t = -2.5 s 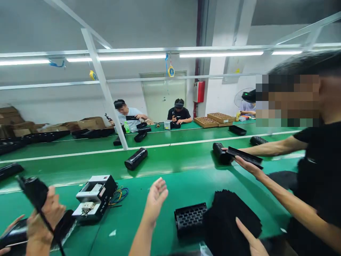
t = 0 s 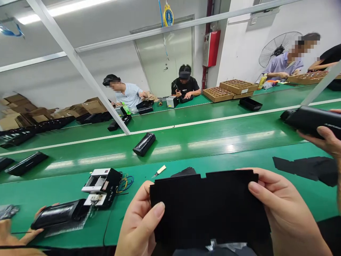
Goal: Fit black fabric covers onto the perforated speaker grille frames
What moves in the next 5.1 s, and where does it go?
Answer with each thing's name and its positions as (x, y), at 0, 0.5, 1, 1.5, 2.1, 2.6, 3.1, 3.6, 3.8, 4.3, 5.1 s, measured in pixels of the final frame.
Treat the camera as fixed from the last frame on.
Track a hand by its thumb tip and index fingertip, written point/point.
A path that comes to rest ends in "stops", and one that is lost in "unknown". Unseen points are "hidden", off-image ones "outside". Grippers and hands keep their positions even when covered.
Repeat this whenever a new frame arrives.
black fabric cover: (208, 210) (189, 191) (184, 187) (187, 183) (186, 180) (206, 184) (198, 187) (191, 187) (191, 187) (197, 188) (193, 221)
small bunch of black fabric covers: hidden hidden (164, 183) (170, 182) (168, 179) (169, 194) (163, 194) stops
left hand: (165, 206)/(160, 193) (188, 189)/(189, 181) (178, 189)/(179, 182) (176, 190)/(177, 189) (175, 190)/(175, 188) (163, 201)/(163, 196) (188, 191)/(189, 189) (179, 185)/(179, 183) (178, 186)/(177, 178) (176, 194)/(174, 186) (181, 218)/(181, 219)
right hand: (247, 186)/(238, 176) (197, 199)/(199, 191) (191, 177)/(193, 181) (195, 177)/(195, 181) (195, 175)/(195, 178) (215, 170)/(213, 172) (208, 172)/(202, 170) (205, 179)/(202, 177) (206, 180)/(202, 177) (214, 185)/(210, 180) (185, 211)/(191, 220)

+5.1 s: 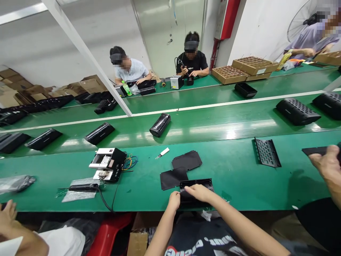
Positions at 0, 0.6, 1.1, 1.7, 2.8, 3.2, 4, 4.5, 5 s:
black fabric cover: (193, 196) (193, 192) (192, 191) (192, 185) (197, 181) (203, 182) (226, 201) (237, 210) (238, 206)
black perforated grille frame: (197, 192) (197, 190) (197, 190) (194, 190) (196, 180) (202, 180) (222, 197) (235, 207) (233, 203)
left hand: (181, 193)/(181, 195) (183, 184)/(181, 190) (183, 196)/(184, 186) (183, 184)/(185, 185) (178, 182)/(173, 172) (167, 178)/(157, 158) (167, 191)/(151, 159) (173, 197)/(148, 160) (171, 194)/(150, 161)
right hand: (187, 188)/(192, 196) (200, 200)/(201, 201) (200, 201)/(198, 199) (204, 188)/(196, 186) (210, 175)/(206, 171) (225, 162)/(214, 160) unknown

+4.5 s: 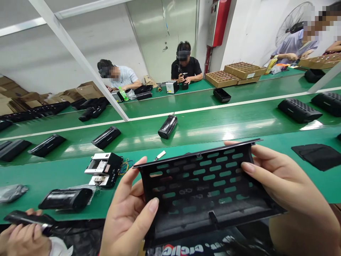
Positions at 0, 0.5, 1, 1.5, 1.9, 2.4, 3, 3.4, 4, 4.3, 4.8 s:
black fabric cover: (204, 196) (205, 194) (205, 186) (207, 178) (224, 145) (244, 151) (247, 156) stops
small bunch of black fabric covers: (169, 181) (169, 181) (169, 181) (169, 181) (169, 181) (167, 177) (174, 179) (171, 178) (167, 179) (175, 174) (175, 168)
black fabric cover: hidden hidden hidden hidden hidden hidden (174, 179) (171, 177) (183, 161) (189, 157) (208, 146)
black perforated grille frame: (204, 194) (205, 193) (205, 185) (207, 177) (224, 144) (244, 151) (247, 156) stops
left hand: (157, 191)/(138, 161) (156, 189)/(141, 163) (156, 184)/(145, 159) (162, 178)/(149, 155) (160, 158)/(155, 150) (161, 178)/(154, 177) (172, 175)/(171, 176) (168, 175)/(170, 178) (159, 184)/(158, 188) (163, 180)/(164, 177) (180, 172)/(177, 165)

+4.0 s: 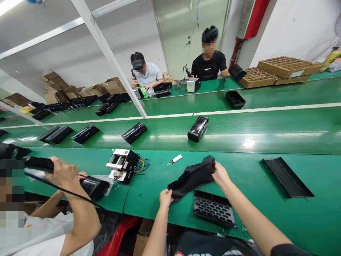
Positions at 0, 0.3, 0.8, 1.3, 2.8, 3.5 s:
small bunch of black fabric covers: (183, 185) (191, 180) (193, 175) (197, 192) stops
black fabric cover: (204, 169) (210, 166) (236, 158) (229, 174) (215, 207) (220, 202)
black perforated grille frame: (214, 209) (214, 209) (214, 209) (214, 209) (215, 208) (222, 203)
left hand: (173, 189)/(172, 192) (178, 185)/(180, 182) (198, 181)/(195, 172) (213, 175)/(210, 166) (202, 210)/(197, 208) (203, 200)/(193, 202)
right hand: (213, 161)/(212, 163) (216, 162)/(215, 163) (242, 158)/(240, 155) (254, 167)/(242, 164) (224, 201)/(225, 192) (241, 197)/(237, 197)

